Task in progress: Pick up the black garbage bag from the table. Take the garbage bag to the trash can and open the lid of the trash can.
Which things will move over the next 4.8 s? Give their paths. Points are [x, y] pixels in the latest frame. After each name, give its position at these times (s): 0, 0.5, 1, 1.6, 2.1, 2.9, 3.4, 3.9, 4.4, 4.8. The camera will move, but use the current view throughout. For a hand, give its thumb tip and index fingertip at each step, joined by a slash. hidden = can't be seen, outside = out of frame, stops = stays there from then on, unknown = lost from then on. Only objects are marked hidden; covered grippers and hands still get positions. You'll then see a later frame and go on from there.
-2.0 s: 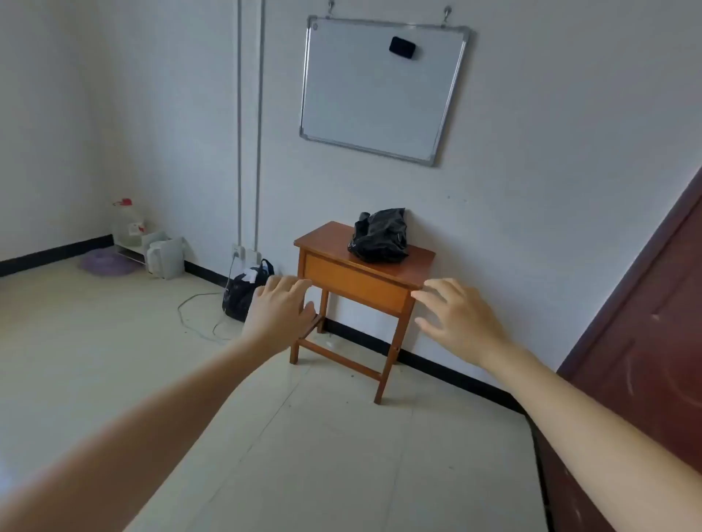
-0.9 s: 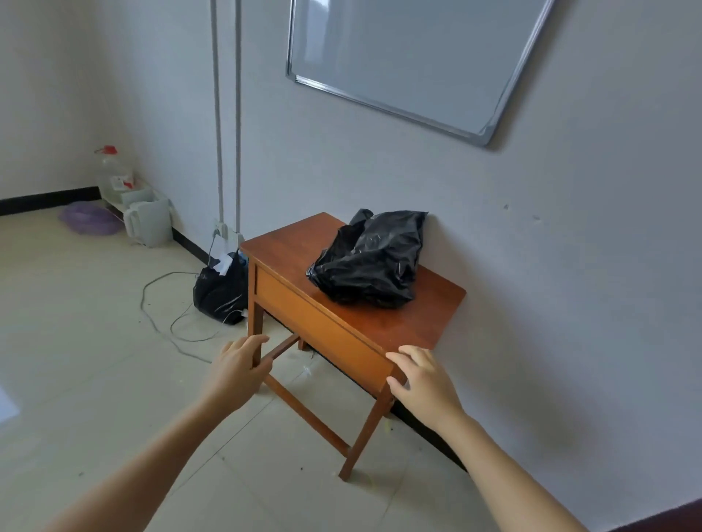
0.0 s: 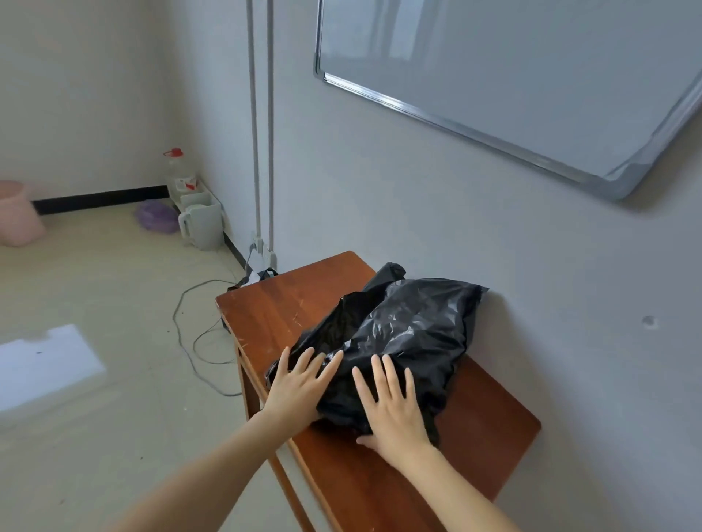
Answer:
black garbage bag: [389, 342] [312, 320] outside outside outside outside outside outside outside outside
left hand: [323, 403]/[336, 344] [215, 397]/[223, 371] outside outside outside outside outside outside outside outside
right hand: [361, 470]/[366, 384] [313, 364]/[302, 360] outside outside outside outside outside outside outside outside

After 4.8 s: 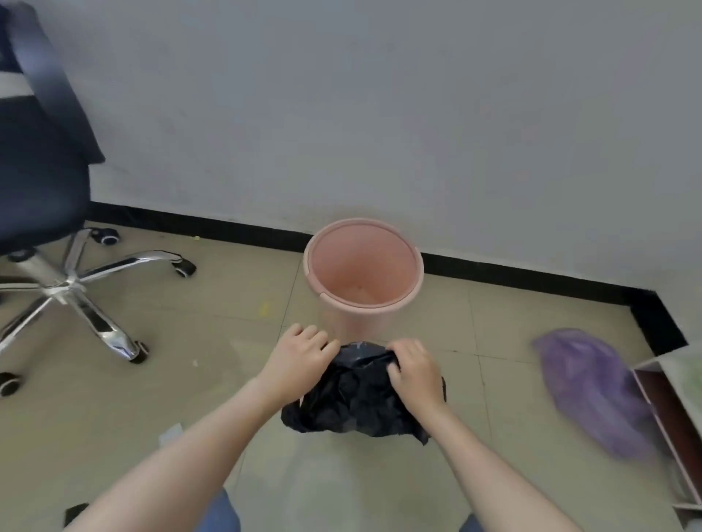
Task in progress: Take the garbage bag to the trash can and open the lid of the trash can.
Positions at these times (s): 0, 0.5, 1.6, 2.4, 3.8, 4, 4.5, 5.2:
black garbage bag: [358, 393] [344, 390] [333, 424] [338, 418] stops
pink ring lid of the trash can: [363, 264] [363, 264] [362, 277] [361, 298] [377, 193] stops
left hand: [303, 364]/[319, 357] [312, 443]/[319, 412] [298, 382]/[296, 375] [316, 336]/[320, 334] [319, 335]/[319, 336] [319, 335]/[321, 337] [318, 339]/[319, 340] [312, 339]/[304, 342]
right hand: [398, 375]/[390, 360] [372, 411]/[361, 386] [369, 326]/[347, 311] [349, 352]/[339, 340] [400, 184]/[407, 132] [396, 204]/[404, 159] [399, 245]/[402, 201] [361, 366]/[358, 331]

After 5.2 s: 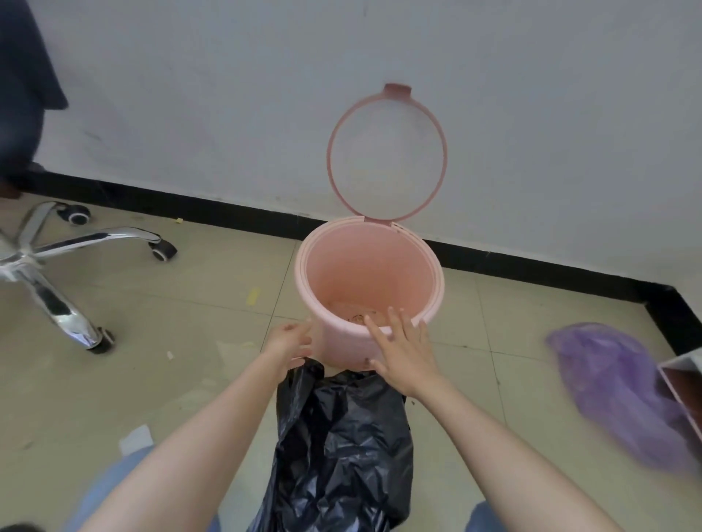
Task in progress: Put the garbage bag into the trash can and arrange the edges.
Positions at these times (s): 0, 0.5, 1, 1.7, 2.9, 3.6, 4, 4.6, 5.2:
black garbage bag: [342, 452] [327, 478] [333, 489] [203, 434] [414, 278] [428, 317] [410, 336] [361, 321] [358, 303]
left hand: [311, 319]/[300, 326] [296, 423]/[268, 412] [300, 432]/[306, 427] [146, 373]/[151, 370] [322, 182]/[326, 181] [347, 265]/[339, 257] [353, 285]/[337, 255] [346, 271]/[344, 248] [327, 245]/[334, 236]
right hand: [369, 354]/[366, 311] [334, 490]/[333, 441] [319, 480]/[323, 433] [250, 407]/[235, 381] [389, 137]/[387, 120] [396, 270]/[395, 277] [383, 297]/[375, 301] [365, 280]/[375, 265] [368, 324]/[362, 290]

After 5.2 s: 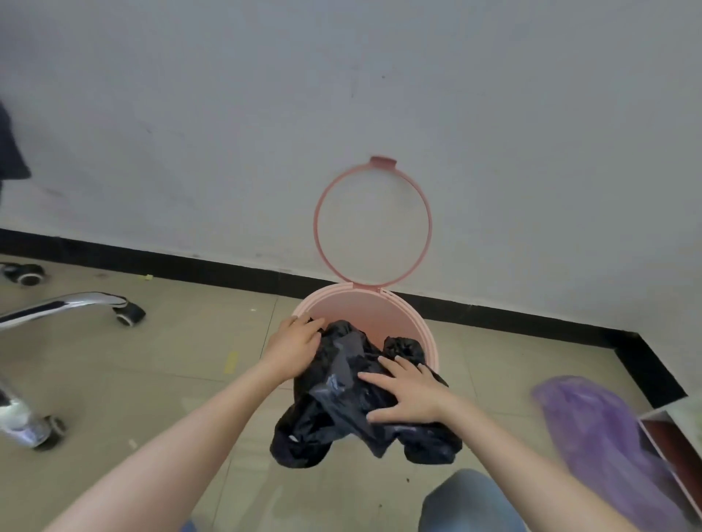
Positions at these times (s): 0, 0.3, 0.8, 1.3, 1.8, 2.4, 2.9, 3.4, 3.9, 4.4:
black garbage bag: [356, 397] [376, 389] [366, 361] [363, 352] [367, 342] [367, 341] [365, 341] [367, 337] [362, 341] [353, 360]
left hand: [319, 326]/[325, 312] [343, 381]/[343, 330] [299, 333]/[295, 293] [317, 427]/[333, 382] [279, 342]/[294, 340] [252, 332]/[248, 344] [286, 405]/[309, 378] [287, 397]/[304, 370] [303, 375]/[300, 377] [280, 405]/[257, 428]
right hand: [366, 417]/[357, 372] [378, 343]/[375, 338] [435, 368]/[438, 331] [386, 429]/[381, 386] [464, 373]/[450, 370] [493, 392]/[466, 378] [468, 416]/[448, 420] [477, 406]/[457, 409] [463, 430]/[438, 384] [444, 453]/[429, 440]

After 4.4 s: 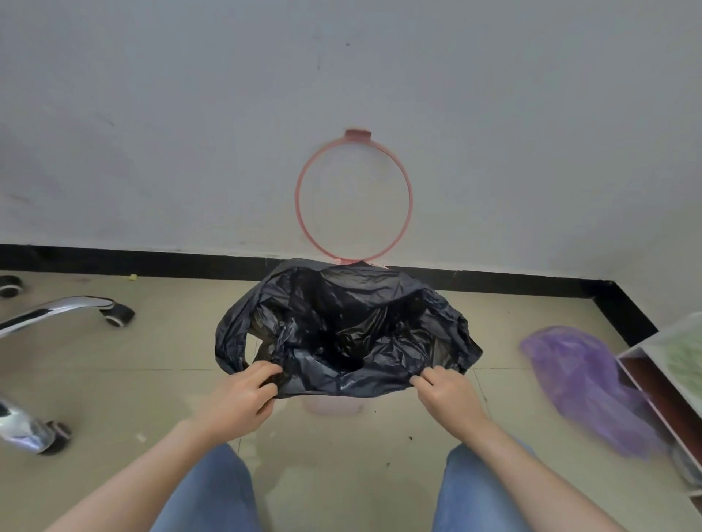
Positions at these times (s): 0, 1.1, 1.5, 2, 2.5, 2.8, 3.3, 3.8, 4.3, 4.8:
black garbage bag: [347, 329] [347, 331] [351, 329] [346, 338] [334, 344] [333, 344] [337, 346] [339, 347] [336, 343] [337, 341]
left hand: [281, 377]/[261, 402] [343, 399]/[343, 356] [324, 302]/[312, 267] [298, 308]/[278, 287] [280, 281]/[287, 287] [276, 289]/[276, 292] [298, 279]/[292, 262] [293, 270]/[298, 289] [301, 298]/[286, 264] [285, 307]/[289, 275]
right hand: [440, 404]/[426, 394] [399, 326]/[400, 311] [402, 295]/[408, 272] [388, 318]/[383, 282] [373, 290]/[379, 267] [363, 289]/[365, 269] [349, 286]/[350, 269] [355, 298]/[352, 266] [360, 303]/[350, 275] [351, 321]/[336, 297]

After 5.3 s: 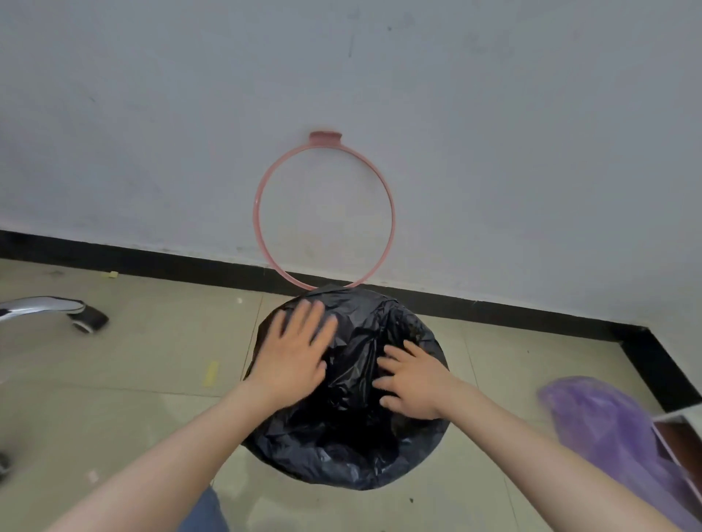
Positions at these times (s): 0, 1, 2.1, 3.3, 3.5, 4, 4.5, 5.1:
black garbage bag: [349, 389] [343, 390] [342, 390] [344, 388] [341, 384] stops
pink ring lid of the trash can: [325, 216] [325, 216] [325, 216] [325, 216] [325, 216] [322, 218] [334, 218] [354, 220]
left hand: [327, 360]/[330, 313] [301, 390]/[301, 348] [304, 307]/[304, 290] [339, 362]/[327, 355] [306, 301]/[305, 266] [278, 266]/[233, 250] [295, 271]/[282, 261] [270, 217]/[270, 209]
right hand: [375, 397]/[369, 379] [338, 374]/[323, 349] [371, 334]/[361, 292] [373, 371]/[371, 360] [419, 338]/[432, 306] [436, 389]/[441, 360] [436, 399]/[441, 368] [431, 397]/[432, 363]

